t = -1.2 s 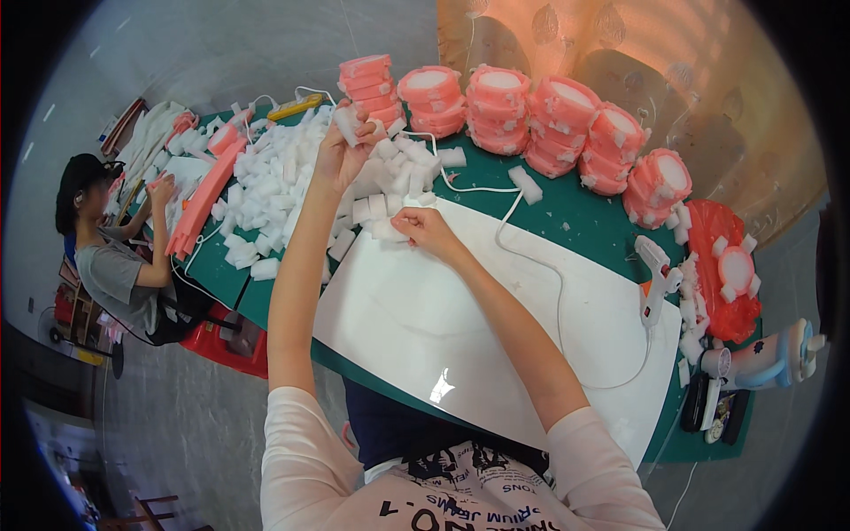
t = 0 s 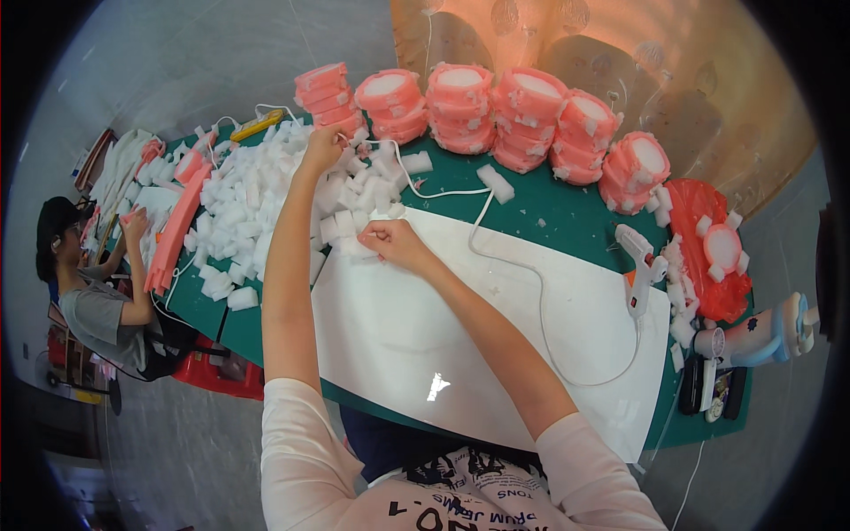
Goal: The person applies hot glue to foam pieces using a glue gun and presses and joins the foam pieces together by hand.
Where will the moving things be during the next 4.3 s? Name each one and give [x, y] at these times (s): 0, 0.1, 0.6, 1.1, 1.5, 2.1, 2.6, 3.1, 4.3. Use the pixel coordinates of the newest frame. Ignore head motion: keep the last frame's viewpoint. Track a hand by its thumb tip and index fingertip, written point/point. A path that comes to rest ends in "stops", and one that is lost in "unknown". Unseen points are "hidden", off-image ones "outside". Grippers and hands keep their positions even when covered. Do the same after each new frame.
white foam block with pink spot: [407, 199] [413, 202] [413, 202] [447, 198] [400, 206] [567, 337] [564, 353] [567, 366] [554, 320]
plain white foam block: [355, 246] [354, 245] [358, 248] [361, 246] [426, 282] [563, 357] [574, 392] [580, 386] [576, 339]
left hand: [346, 142]/[348, 137] [349, 142]/[352, 136] [416, 171]/[411, 163] [443, 197]/[453, 187] [386, 201]/[403, 176] [550, 336]/[558, 331] [528, 325]/[536, 328] [682, 286]/[702, 265] [551, 307]/[539, 312]
right hand: [358, 239]/[363, 247] [358, 239]/[364, 247] [356, 241]/[365, 247] [356, 241]/[358, 235] [393, 234]/[383, 248] [541, 354]/[548, 341] [559, 366]/[543, 374] [568, 346]/[541, 354] [573, 352]/[580, 361]

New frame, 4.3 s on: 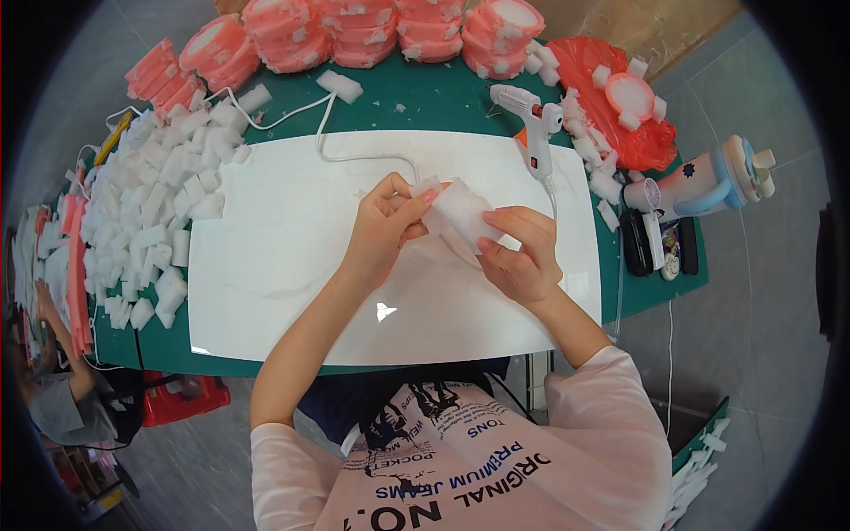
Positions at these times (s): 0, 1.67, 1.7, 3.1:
white foam block with pink spot: [433, 203] [435, 237] [434, 238] [316, 213]
left hand: [427, 189]/[415, 200] [446, 250]/[448, 220] [449, 257]/[450, 223] [327, 223]/[315, 201]
right hand: [470, 233]/[480, 241] [434, 250]/[445, 214] [433, 251]/[444, 215] [529, 147]/[547, 140]

